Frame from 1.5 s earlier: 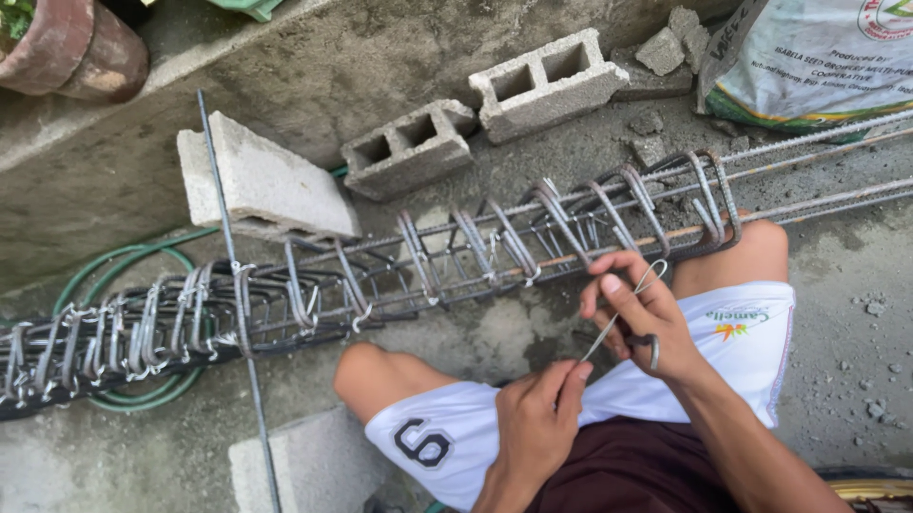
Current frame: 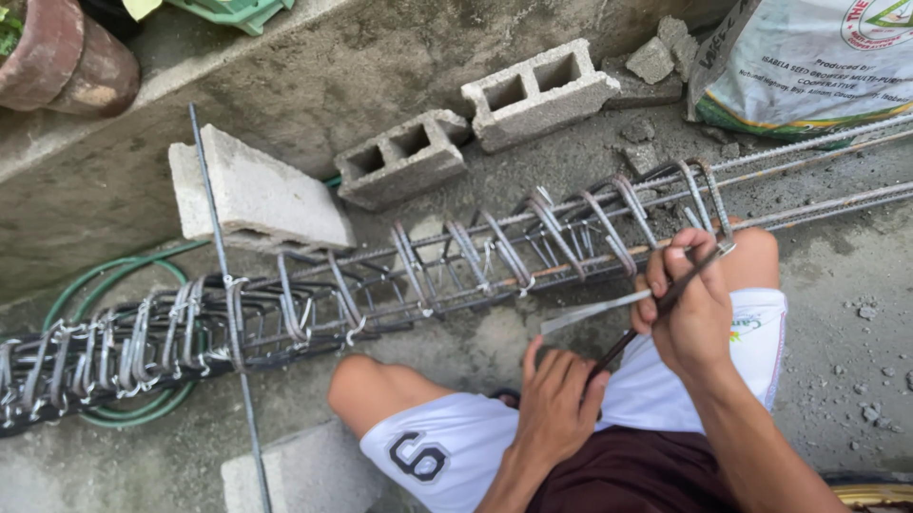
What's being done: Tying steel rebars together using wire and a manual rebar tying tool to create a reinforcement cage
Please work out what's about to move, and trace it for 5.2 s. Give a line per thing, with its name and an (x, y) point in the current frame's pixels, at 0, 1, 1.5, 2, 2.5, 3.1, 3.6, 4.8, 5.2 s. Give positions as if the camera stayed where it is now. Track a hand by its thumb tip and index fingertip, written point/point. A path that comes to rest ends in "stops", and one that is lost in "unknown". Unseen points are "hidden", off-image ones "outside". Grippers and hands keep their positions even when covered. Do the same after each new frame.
steel rebar tying hook with loop handle: (653, 313) (558, 318) (534, 330) (542, 350) (509, 302) (511, 332) (732, 102) (723, 93) (529, 156)
folded silver tie wire: (606, 305) (603, 327) (584, 334) (596, 321) (569, 238) (564, 236) hidden hidden (576, 220)
left hand: (604, 376)/(597, 369) (574, 387)/(571, 396) (559, 396)/(562, 399) (546, 391)/(544, 379) (521, 367)/(503, 328) (504, 382)/(504, 356) (679, 183)/(684, 139) (682, 135)/(680, 112) (494, 167)/(464, 172)
right hand: (677, 250)/(681, 244) (615, 280)/(597, 283) (593, 310)/(571, 311) (589, 296)/(576, 277) (582, 262)/(566, 256) (571, 260)/(564, 254) (573, 263)/(563, 247) (569, 248)/(565, 248) (584, 240)/(566, 228)

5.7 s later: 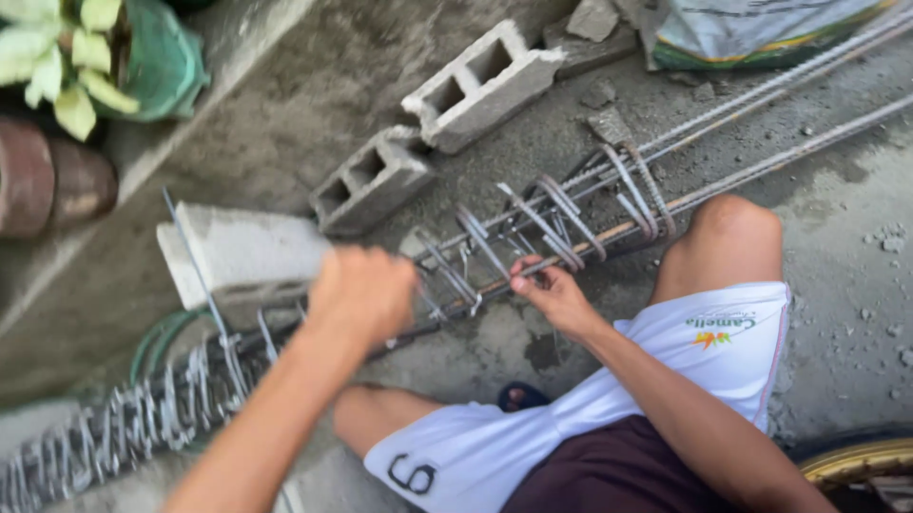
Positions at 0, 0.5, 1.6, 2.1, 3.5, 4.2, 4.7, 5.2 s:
steel rebar tying hook with loop handle: (411, 268) (413, 303) (376, 323) (397, 350) (477, 397) (487, 398) (479, 401) (474, 402)
folded silver tie wire: (519, 266) (517, 268) (515, 271) (520, 279) (525, 278) (555, 331) (534, 327) (498, 315)
left hand: (394, 296)/(385, 300) (394, 321)/(379, 327) (358, 342)/(343, 351) (374, 402)/(368, 389) (475, 456)/(475, 426) (485, 458)/(496, 421) (473, 458)/(490, 423) (467, 460)/(486, 422)
right hand: (510, 283)/(512, 270) (508, 287)/(511, 269) (514, 285)/(508, 271) (522, 287)/(511, 276) (522, 285)/(517, 274) (529, 283)/(532, 292) (529, 312)/(502, 299) (503, 316)/(489, 305)

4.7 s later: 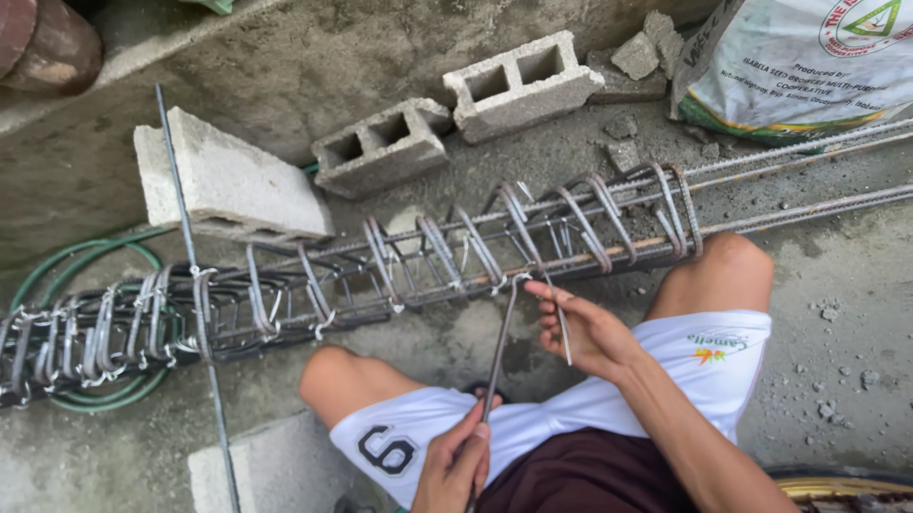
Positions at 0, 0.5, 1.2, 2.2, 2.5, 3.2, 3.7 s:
steel rebar tying hook with loop handle: (494, 379) (489, 379) (501, 374) (487, 365) (483, 364) (499, 386) (517, 392)
folded silver tie wire: (559, 316) (517, 302) (497, 282) (527, 264) (532, 263) (541, 265) (536, 270)
left hand: (483, 433)/(499, 403) (478, 434)/(497, 401) (500, 436)/(503, 393) (474, 424)/(477, 388) (464, 424)/(463, 378) (464, 467)/(475, 395) (520, 470)/(522, 427)
right hand: (559, 301)/(530, 285) (524, 303)/(507, 291) (523, 289)/(504, 269) (530, 277)/(509, 254) (533, 273)/(522, 271) (541, 276)/(548, 280) (545, 282)/(548, 289)

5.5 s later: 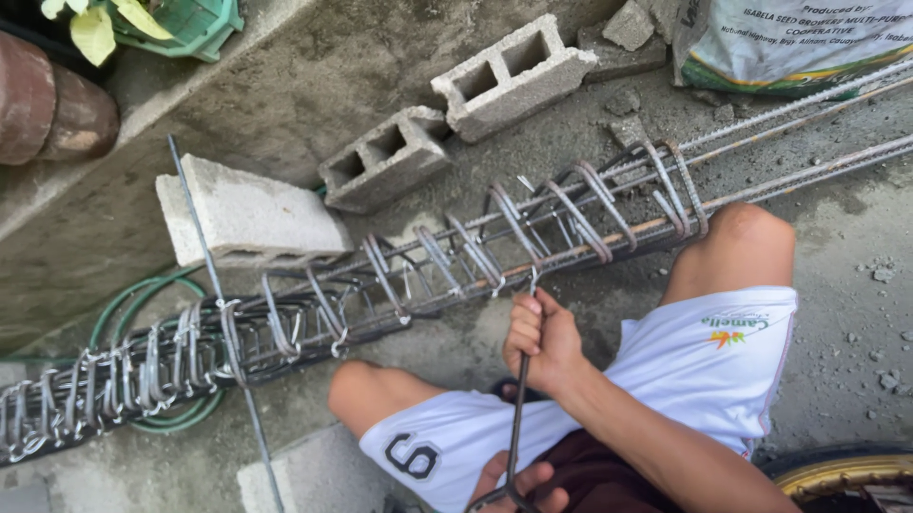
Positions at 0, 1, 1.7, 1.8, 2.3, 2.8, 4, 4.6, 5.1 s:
steel rebar tying hook with loop handle: (519, 405) (518, 398) (501, 395) (488, 393) (484, 390) (491, 387) (479, 377) (479, 383) (500, 391)
left hand: (509, 462)/(538, 462) (528, 495)/(512, 424) (494, 491)/(492, 418) (447, 454)/(489, 421) (462, 464)/(480, 428) (480, 478)/(485, 439) (467, 462)/(445, 450) (429, 456)/(442, 403) (481, 470)/(460, 416)
right hand: (537, 291)/(546, 310) (533, 284)/(530, 297) (523, 291)/(519, 296) (525, 289)/(523, 294) (528, 286)/(517, 292) (536, 285)/(514, 279) (537, 283)/(525, 283) (541, 282)/(537, 285) (544, 288)/(538, 288)

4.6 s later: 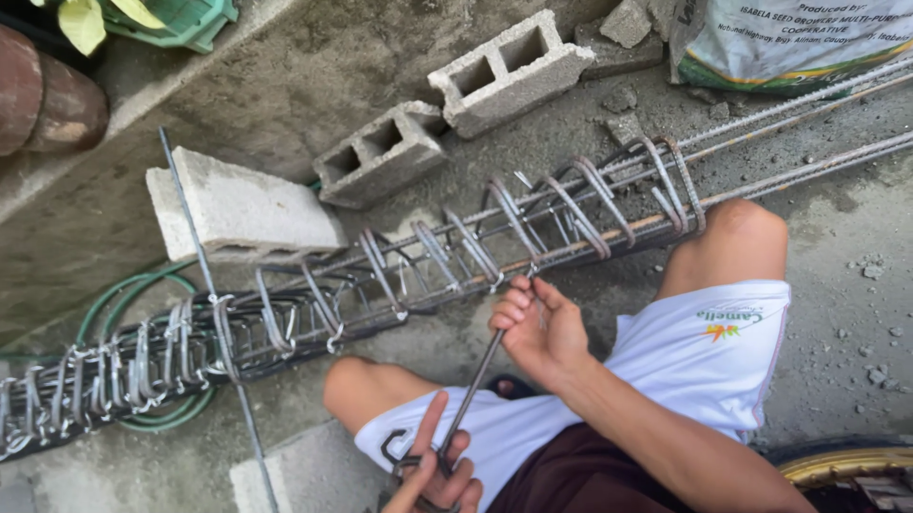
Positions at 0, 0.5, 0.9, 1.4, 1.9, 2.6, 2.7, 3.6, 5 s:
steel rebar tying hook with loop handle: (475, 383) (496, 391) (511, 395) (517, 390) (526, 398) (527, 404) (526, 403) (517, 408) (510, 405)
folded silver tie wire: (531, 271) (533, 286) (533, 293) (536, 288) (535, 282) (533, 282) (531, 281) (528, 296) (533, 295)
left hand: (427, 459)/(439, 405) (480, 471)/(456, 418) (507, 481)/(488, 418) (505, 485)/(497, 423) (500, 491)/(520, 438) (512, 505)/outside (517, 508)/outside (535, 512)/(496, 508) (466, 481)/(497, 425)
right hand: (534, 280)/(530, 284) (537, 287)/(531, 287) (540, 295)/(531, 294) (549, 281)/(530, 296) (549, 284)/(541, 306) (548, 287)/(536, 306) (547, 288)/(532, 306) (539, 294)/(521, 298) (541, 293)/(530, 294)

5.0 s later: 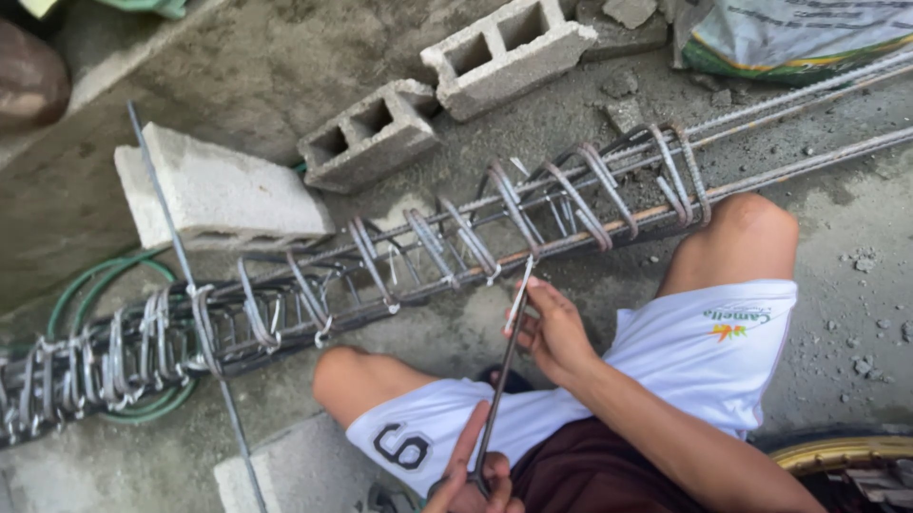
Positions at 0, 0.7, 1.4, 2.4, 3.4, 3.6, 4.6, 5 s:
steel rebar tying hook with loop handle: (498, 393) (499, 388) (512, 391) (508, 401) (528, 394) (530, 395) (518, 396) (398, 442)
folded silver tie wire: (524, 282) (526, 282) (536, 277) (540, 267) stops
left hand: (454, 471)/(484, 414) (469, 471)/(500, 420) (497, 478)/(506, 425) (494, 473)/(504, 420) (533, 472)/(517, 421) (538, 475)/(520, 420) (535, 449)/(540, 443) (407, 486)/(417, 486)
right hand: (530, 280)/(519, 282) (532, 281)/(520, 281) (513, 303)/(533, 293) (537, 308)/(545, 229) (527, 278)/(551, 248) (522, 274)/(549, 247) (524, 278)/(544, 253) (519, 285)/(536, 252)

